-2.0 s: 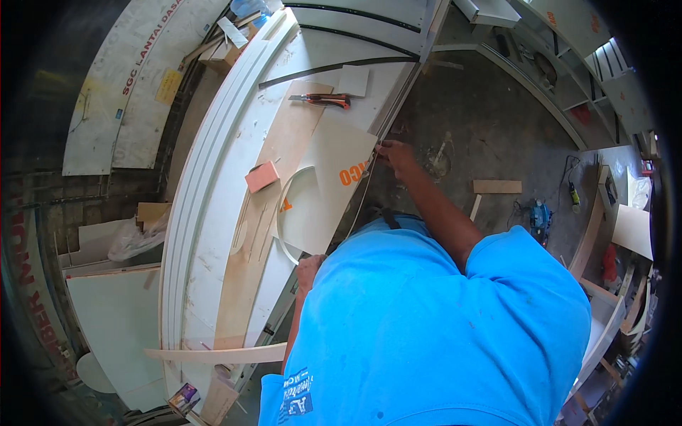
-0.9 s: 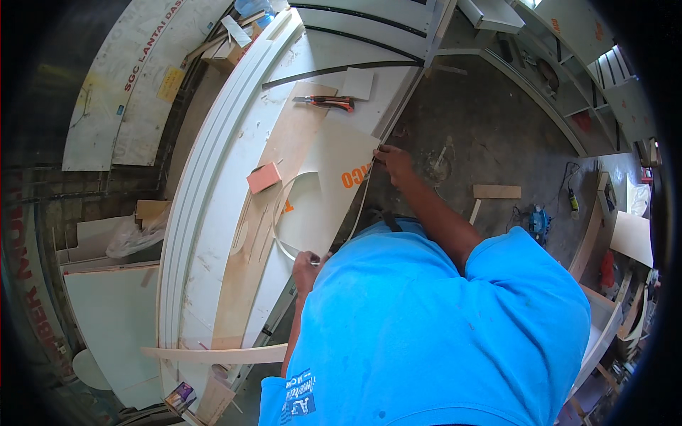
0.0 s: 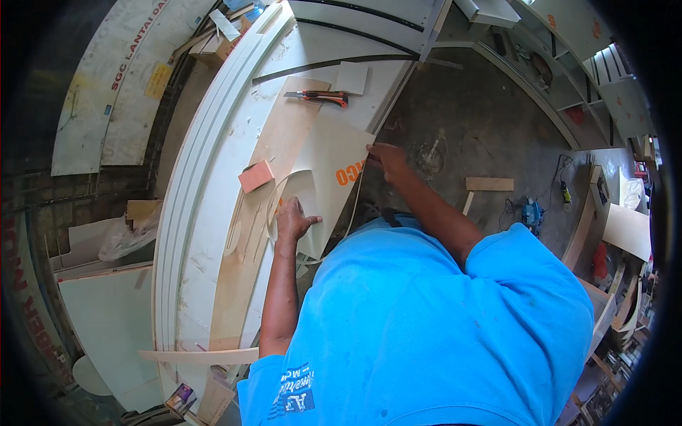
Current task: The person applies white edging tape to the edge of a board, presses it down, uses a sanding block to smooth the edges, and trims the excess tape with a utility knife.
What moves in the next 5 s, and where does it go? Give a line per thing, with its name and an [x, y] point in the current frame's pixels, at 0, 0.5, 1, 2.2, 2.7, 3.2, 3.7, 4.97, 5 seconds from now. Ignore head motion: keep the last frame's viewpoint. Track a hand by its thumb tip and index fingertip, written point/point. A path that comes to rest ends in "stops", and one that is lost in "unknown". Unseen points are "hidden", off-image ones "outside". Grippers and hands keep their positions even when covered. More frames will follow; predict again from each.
right hand: [368, 146]/[368, 145] [374, 141]/[371, 143] [358, 178]/[357, 176] [351, 181]/[352, 182] [337, 219]/[339, 217] [336, 218]/[338, 217] [325, 248]/[326, 244] stops

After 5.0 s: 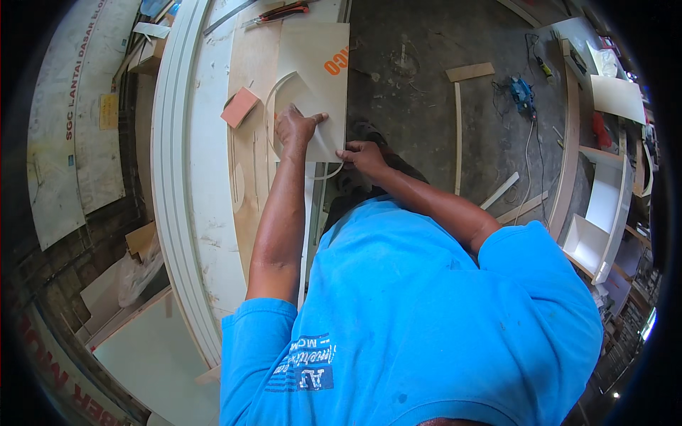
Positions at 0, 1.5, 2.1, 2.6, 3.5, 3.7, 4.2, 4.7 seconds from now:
left hand: [325, 118]/[299, 115] [325, 118]/[297, 116] [325, 118]/[298, 120] [324, 120]/[298, 118] [322, 130]/[297, 128] [322, 131]/[297, 129] stops
right hand: [338, 152]/[338, 150] [342, 156]/[337, 153] [344, 156]/[340, 153] [324, 157]/[329, 157] [329, 45]/[343, 39] [340, 35]/[340, 37] [342, 41]/[340, 44] [341, 42]/[338, 46]

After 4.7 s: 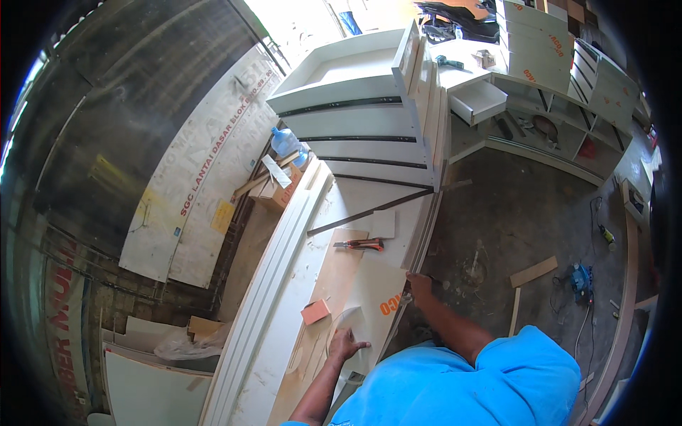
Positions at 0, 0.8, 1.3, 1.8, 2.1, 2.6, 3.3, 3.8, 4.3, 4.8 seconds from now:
white edging tape: [339, 319] [339, 319] [339, 319] [339, 319] [346, 388] [328, 393] stops
white-faced wooden block: [383, 224] [383, 224] [383, 224] [383, 224] [383, 224] [384, 222] [464, 228] [412, 290] [445, 345] [458, 391]
left hand: [369, 347]/[350, 342] [371, 343]/[354, 335] [355, 348]/[347, 349] [333, 344]/[321, 341] [321, 358]/[320, 359] [307, 420]/[312, 424] outside outside outside outside
right hand: [405, 274]/[403, 277] [375, 337]/[393, 326] [446, 339]/[446, 340] [383, 256]/[390, 243] [364, 284]/[364, 265] [379, 230]/[386, 222] [458, 227]/[454, 221] [418, 271]/[417, 266] [456, 330]/[452, 330] [475, 379]/[462, 369]

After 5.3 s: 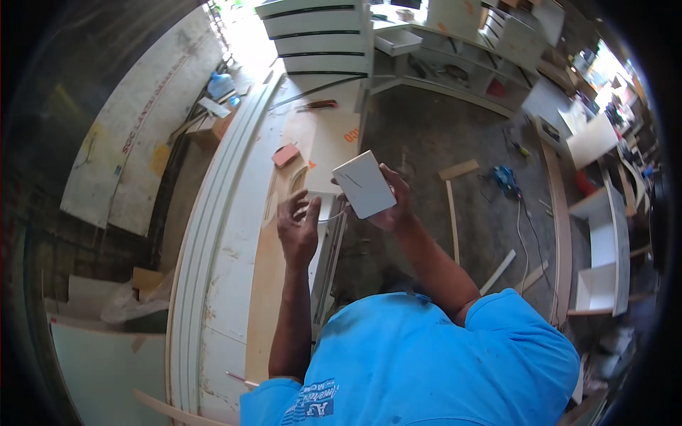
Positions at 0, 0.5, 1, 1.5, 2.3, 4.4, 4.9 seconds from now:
white board with orange lettering: [332, 147] [332, 147] [332, 147] [332, 147] [344, 152] [328, 188] [333, 167]
white-faced wooden block: [364, 185] [380, 226] [401, 207] [384, 170] [367, 134] [361, 209] [364, 190]
left hand: [315, 203]/[306, 196] [357, 203]/[360, 207] [324, 191]/[323, 199] [336, 130]/[328, 129] [347, 115]/[343, 117] [344, 112]/[337, 111] [343, 112]/[335, 111]
right hand: [390, 166]/[354, 167] [400, 206]/[365, 210] [413, 202]/[387, 201] [385, 169]/[379, 170] [367, 134]/[365, 139] [359, 217]/[358, 209] [361, 196]/[357, 192]

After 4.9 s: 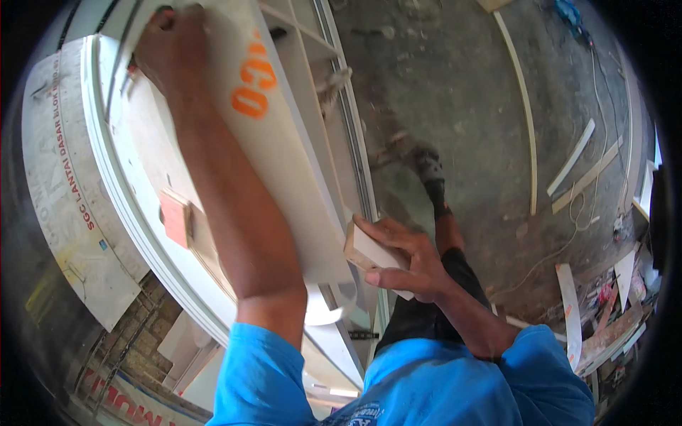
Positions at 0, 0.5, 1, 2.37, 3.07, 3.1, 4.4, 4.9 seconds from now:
white board with orange lettering: [272, 144] [257, 127] [268, 137] [265, 136] [272, 135] [272, 138] [267, 140] [258, 140]
white-faced wooden block: [375, 256] [299, 36] [282, 7] [343, 153] [293, 14] [298, 30] [354, 193] outside
left hand: [193, 14]/[180, 24] [196, 24]/[191, 40] [199, 18]/[191, 34] [201, 16]/[195, 35] [202, 9]/[195, 25] [202, 11]/[194, 27] [200, 20]/[188, 36] [190, 30]/[185, 45]
right hand: [373, 285]/[357, 219] [276, 31]/[287, 27] [269, 1]/[272, 11] [331, 169]/[326, 122] [273, 2]/[278, 14] [275, 20]/[281, 26] [346, 211]/[336, 155] outside

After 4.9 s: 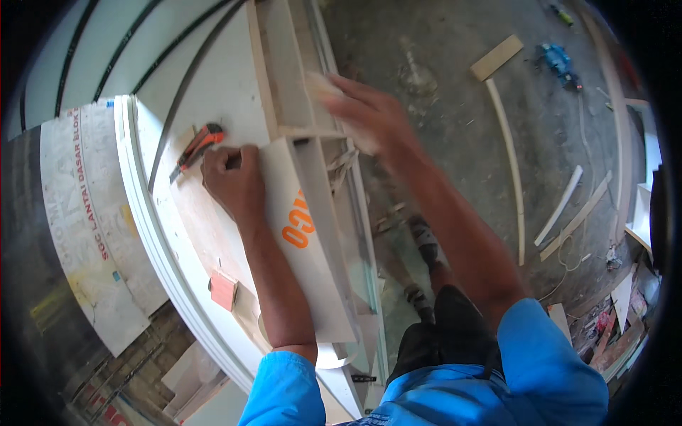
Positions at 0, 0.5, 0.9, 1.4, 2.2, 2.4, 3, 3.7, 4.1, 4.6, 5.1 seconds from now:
white board with orange lettering: [298, 240] [316, 256] [298, 244] [298, 244] [298, 244] [304, 245] [313, 268] [602, 279] hidden hidden hidden
white edging tape: [334, 363] [334, 363] [334, 363] [334, 363] [329, 363] [333, 360] [293, 369] [314, 287] hidden hidden hidden
white-faced wooden block: [339, 110] [535, 302] [529, 277] [456, 199] [207, 94] stops
left hand: [249, 148]/[244, 159] [306, 148]/[295, 136] [312, 167]/[273, 141] [341, 302]/[290, 289] [336, 344]/[360, 335] [336, 346]/[359, 326] [316, 350]/[332, 329] [324, 287]/[354, 256] [627, 307]/[632, 279] unknown
right hand: [344, 110]/[341, 90] [529, 293]/[538, 285] [529, 276]/[533, 265] [458, 197]/[453, 194] [223, 149]/[221, 113] [260, 177]/[257, 146] [276, 183]/[306, 151] unknown

